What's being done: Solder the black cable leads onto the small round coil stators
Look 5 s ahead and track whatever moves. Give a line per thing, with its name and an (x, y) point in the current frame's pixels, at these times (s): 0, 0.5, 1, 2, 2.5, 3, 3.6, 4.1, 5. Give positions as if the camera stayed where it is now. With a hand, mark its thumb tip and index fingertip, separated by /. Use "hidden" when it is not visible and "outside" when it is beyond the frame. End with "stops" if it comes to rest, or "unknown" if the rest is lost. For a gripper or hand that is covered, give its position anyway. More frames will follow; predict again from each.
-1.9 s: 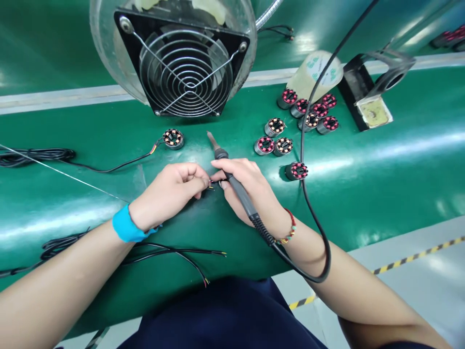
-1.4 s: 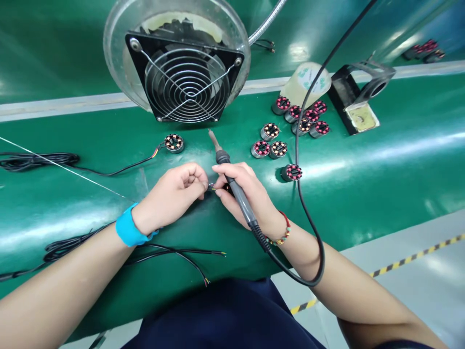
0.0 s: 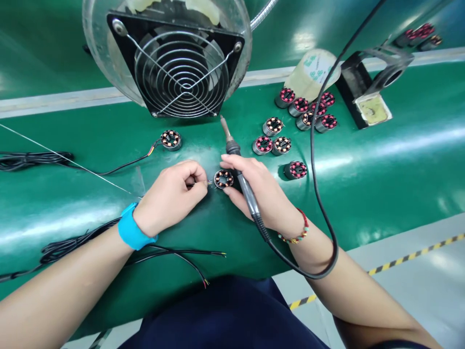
soldering iron: (243, 180) (303, 201) (306, 202) (245, 192) (241, 191) (244, 188) (240, 185) (313, 202) (304, 207)
thin silver solder wire: (67, 160) (82, 159) (90, 162) (86, 157) (72, 166) (82, 152) (88, 155) (101, 160) (108, 166)
left hand: (202, 182)/(204, 188) (203, 181)/(205, 188) (205, 181)/(205, 186) (204, 180)/(206, 185) (207, 181)/(207, 186) (209, 186)/(213, 192) (203, 182)/(207, 187) stops
right hand: (228, 186)/(217, 160) (267, 192)/(258, 186) (269, 193)/(260, 186) (225, 183)/(213, 172) (222, 184)/(212, 172) (222, 185)/(216, 167) (222, 180)/(212, 162) (278, 191)/(270, 182) (273, 200)/(264, 196)

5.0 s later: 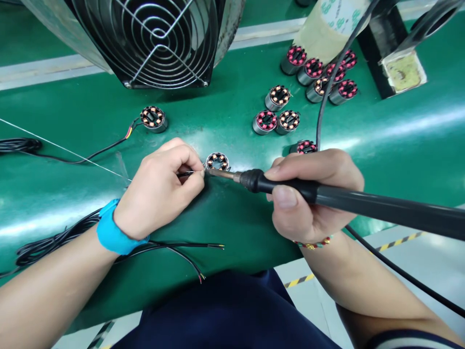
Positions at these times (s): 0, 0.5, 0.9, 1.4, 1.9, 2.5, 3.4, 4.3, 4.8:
soldering iron: (323, 195) (323, 193) (284, 171) (233, 175) (226, 166) (220, 173) (278, 173) (277, 124) hidden
copper coil stator: (217, 164) (217, 164) (217, 164) (213, 165) (212, 165) (208, 183) (140, 145) hidden hidden
copper coil stator: (153, 118) (153, 118) (153, 118) (153, 118) (153, 118) (153, 118) (139, 121) hidden hidden
bundled black cable: (15, 146) (15, 146) (15, 146) (15, 146) (15, 146) (15, 146) (15, 146) (15, 146) (60, 105)
thin silver solder wire: (65, 150) (67, 151) (64, 150) (53, 150) outside outside outside stops
left hand: (197, 171)/(199, 178) (198, 171)/(199, 177) (196, 170)/(199, 176) (194, 169)/(198, 175) (191, 166)/(186, 175) (202, 170)/(197, 175) (169, 133)/(148, 117) outside (39, 101)/(23, 91)
right hand: (277, 186)/(264, 181) (279, 185)/(263, 178) (248, 170)/(247, 136) (215, 170)/(200, 151) (215, 171)/(202, 141) (208, 173)/(193, 151) (264, 162)/(244, 144) (254, 130)/(250, 114) unknown

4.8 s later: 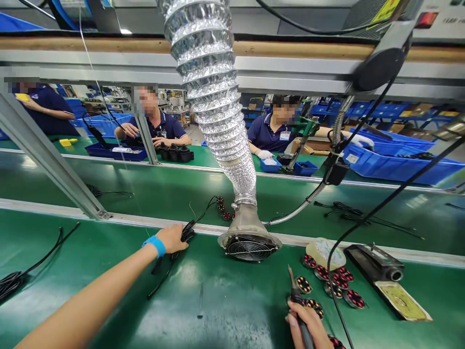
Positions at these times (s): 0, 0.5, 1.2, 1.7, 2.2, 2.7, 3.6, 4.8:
soldering iron: hidden hidden (307, 320) (309, 329) outside outside (269, 341) (270, 344)
bundled black cable: (183, 236) (179, 180) (174, 183) stops
pink coil stator: hidden hidden (226, 213) (211, 224) (192, 240) (295, 316) (255, 333) (253, 335)
pink coil stator: hidden hidden hidden hidden hidden (309, 321) (291, 329) (291, 329)
copper coil stator: hidden hidden hidden hidden hidden (292, 336) outside outside
thin silver solder wire: (165, 255) (165, 255) (165, 255) (165, 255) (165, 255) (165, 255) (165, 255) (180, 276)
left hand: (187, 241)/(182, 233) (176, 186)/(172, 194) (229, 222)/(223, 207) (229, 217)/(225, 208) (206, 242)/(200, 231) (310, 343)/(295, 302) (241, 310)/(239, 312) (249, 317)/(241, 330)

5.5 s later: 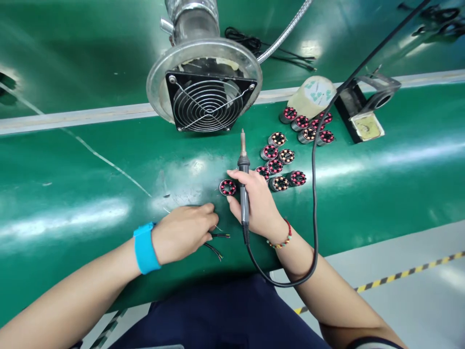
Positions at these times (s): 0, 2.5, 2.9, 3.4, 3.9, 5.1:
soldering iron: (244, 189) (267, 187) (285, 197) (252, 197) (249, 205) (241, 191)
bundled black cable: hidden (54, 216) (65, 206) (81, 222) (85, 228) (90, 219)
black cable with two leads: (156, 254) (126, 260) stops
thin silver solder wire: (109, 163) outside outside (66, 142) (60, 154) (69, 158)
left hand: (207, 232)/(209, 231) (34, 225)/(53, 203) (133, 195)/(139, 183) (182, 216)/(179, 221) (192, 214)/(186, 218) (209, 189)/(206, 194)
right hand: (231, 195)/(227, 176) (251, 181)/(249, 166) (261, 196)/(257, 179) (240, 200)/(231, 186) (223, 204)/(229, 182) (231, 191)/(224, 171)

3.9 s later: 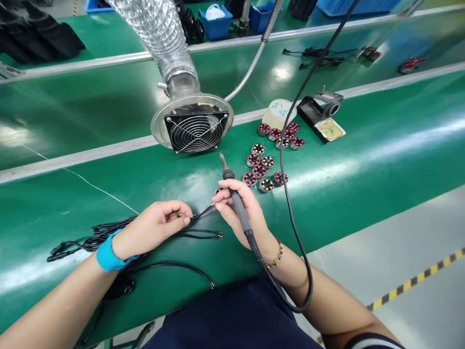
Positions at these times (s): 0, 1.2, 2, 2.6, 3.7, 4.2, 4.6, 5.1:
soldering iron: (237, 202) (233, 194) (258, 216) (255, 216) (225, 194) stops
bundled black cable: (109, 236) (112, 229) (129, 221) (132, 220) (123, 226) stops
thin silver solder wire: (87, 181) (95, 184) (119, 198) (124, 200) (117, 197) (119, 188) (122, 185) (121, 189)
left hand: (194, 218)/(189, 224) (206, 197)/(204, 201) (206, 193)/(206, 200) (207, 192)/(206, 200) (204, 193)/(206, 193) (206, 196)/(205, 198) stops
right hand: (217, 204)/(219, 185) (225, 197)/(217, 180) (236, 210)/(237, 205) (237, 210)/(235, 204) (217, 192)/(208, 177) (212, 197)/(204, 183) (215, 197)/(206, 181) (214, 193)/(205, 178)

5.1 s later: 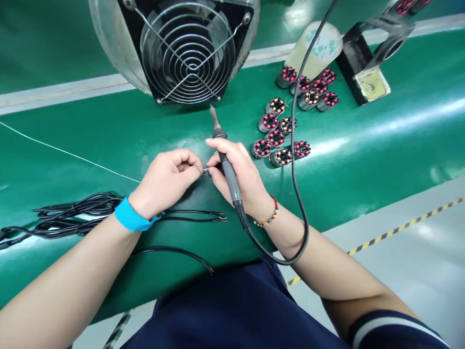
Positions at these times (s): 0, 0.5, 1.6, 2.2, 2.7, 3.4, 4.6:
soldering iron: (227, 169) (281, 212) (254, 188) (232, 169) (289, 177) (288, 180) (235, 174)
thin silver solder wire: (69, 154) (82, 159) (91, 160) (74, 168) (75, 157) (77, 156) (82, 133)
right hand: (215, 165)/(203, 142) (249, 197)/(253, 191) (230, 176)/(215, 158) (220, 162)/(207, 140) (264, 172)/(245, 166) (258, 172)/(243, 170) (214, 172)/(207, 150)

